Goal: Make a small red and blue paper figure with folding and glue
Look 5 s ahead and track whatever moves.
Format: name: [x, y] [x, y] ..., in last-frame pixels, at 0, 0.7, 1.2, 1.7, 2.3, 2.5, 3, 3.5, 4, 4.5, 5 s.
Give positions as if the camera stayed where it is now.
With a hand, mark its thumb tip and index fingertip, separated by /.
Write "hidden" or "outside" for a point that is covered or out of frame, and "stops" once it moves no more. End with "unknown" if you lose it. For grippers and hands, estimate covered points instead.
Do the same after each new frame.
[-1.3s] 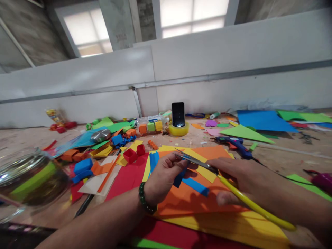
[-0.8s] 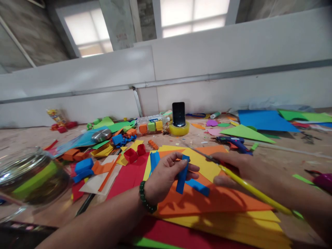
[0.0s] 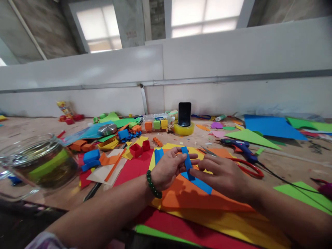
small blue paper strip: [188, 163] [191, 167] [189, 163] [190, 160] [191, 159] [191, 159] [191, 156] [192, 154] [192, 156] [191, 158] [195, 165]
left hand: [187, 154]/[188, 151] [192, 156]/[192, 154] [191, 157]/[192, 155] [196, 159]/[197, 157] [194, 159]/[199, 155] [194, 158]/[198, 154] [195, 156]/[198, 152] [198, 157]/[199, 159] [198, 161]/[197, 167] [199, 166]/[194, 170] [201, 172]/[197, 173]
right hand: [199, 173]/[189, 171] [200, 178]/[191, 175] [201, 180]/[190, 178] [195, 171]/[190, 172] [191, 167]/[191, 172] [190, 166]/[193, 170] [190, 163]/[197, 167] [194, 161]/[196, 149] [195, 164]/[197, 150] [194, 168]/[197, 154] [196, 163]/[197, 162]

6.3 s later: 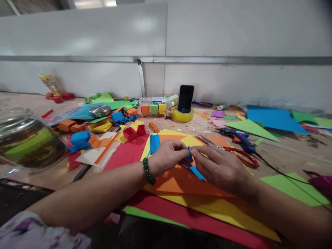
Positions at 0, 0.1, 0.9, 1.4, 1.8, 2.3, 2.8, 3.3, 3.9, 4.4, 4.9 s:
small blue paper strip: [189, 154] [191, 154] [191, 154] [190, 149] [194, 155] [198, 154] [201, 157] [198, 157] [197, 157] [199, 154] [202, 153]
left hand: [194, 152]/[193, 156] [194, 153]/[194, 157] [195, 153]/[194, 156] [192, 155]/[194, 154] [193, 157]/[193, 163] [196, 156]/[195, 159] [197, 158]/[195, 161] [198, 158]/[193, 164] [197, 158]/[197, 162] [197, 160]/[203, 158] [196, 155]/[201, 155]
right hand: [198, 161]/[187, 156] [198, 158]/[189, 153] [203, 161]/[193, 156] [203, 156]/[193, 153] [197, 160]/[195, 155] [199, 158]/[200, 155] [206, 162]/[197, 157] [201, 159]/[201, 162] [200, 156]/[202, 161] [203, 153]/[202, 154] [204, 153]/[205, 151]

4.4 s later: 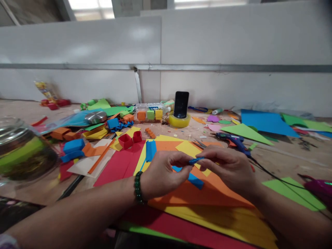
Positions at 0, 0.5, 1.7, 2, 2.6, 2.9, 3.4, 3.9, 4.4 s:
left hand: [192, 167]/[198, 165] [191, 162]/[195, 162] [193, 164]/[194, 165] [193, 163]/[193, 162] [192, 163]/[195, 164] [192, 165]/[195, 166] [192, 163]/[194, 163] [191, 162]/[191, 166] [190, 161]/[193, 160]

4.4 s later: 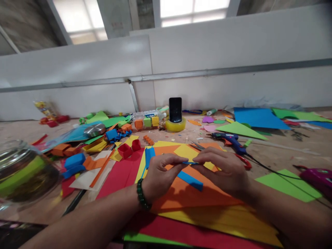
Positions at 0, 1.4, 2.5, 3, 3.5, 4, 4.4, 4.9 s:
small blue paper strip: [190, 163] [190, 159] [190, 160] [187, 157] [187, 160] stops
left hand: [186, 164]/[189, 163] [192, 162]/[188, 157] [192, 164]/[190, 158] [192, 163]/[189, 152] [188, 160]/[189, 159] [189, 162]/[188, 161] [188, 160]/[189, 154] [186, 159]/[189, 151]
right hand: [196, 164]/[196, 165] [196, 160]/[194, 161] [196, 161]/[194, 161] [191, 159]/[191, 166] [191, 165]/[191, 169] [197, 173]/[189, 168] [195, 167]/[192, 168] [189, 164]/[191, 169]

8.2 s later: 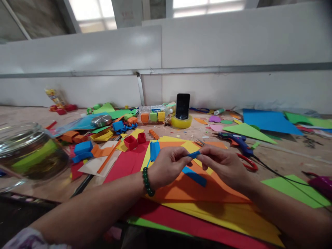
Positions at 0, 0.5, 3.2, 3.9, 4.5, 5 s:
scissors with red and yellow handles: [231, 155] [231, 155] hidden [222, 162] [222, 164] [237, 140]
small blue paper strip: [194, 155] [196, 154] [186, 142] [187, 144] stops
left hand: [192, 159]/[194, 164] [194, 157]/[197, 156] [190, 145]/[186, 146] [193, 150]/[188, 148] [194, 150]/[191, 151] [193, 148]/[185, 138]

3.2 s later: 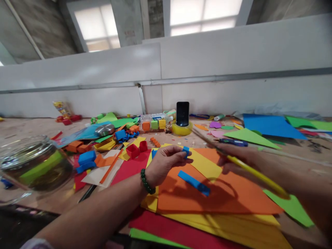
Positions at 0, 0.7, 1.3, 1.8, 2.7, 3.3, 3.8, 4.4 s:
scissors with red and yellow handles: hidden [224, 170] [223, 172] [238, 146] [239, 157] stops
small blue paper strip: [186, 150] [187, 152] [190, 153] [187, 153] [199, 165] [197, 168] [194, 162] [195, 165]
left hand: [190, 153]/[187, 154] [193, 158]/[189, 156] [194, 158]/[192, 158] [193, 156]/[185, 146] [197, 167]/[198, 157] [205, 172]/[200, 181] [197, 168]/[201, 175] [194, 170]/[196, 182]

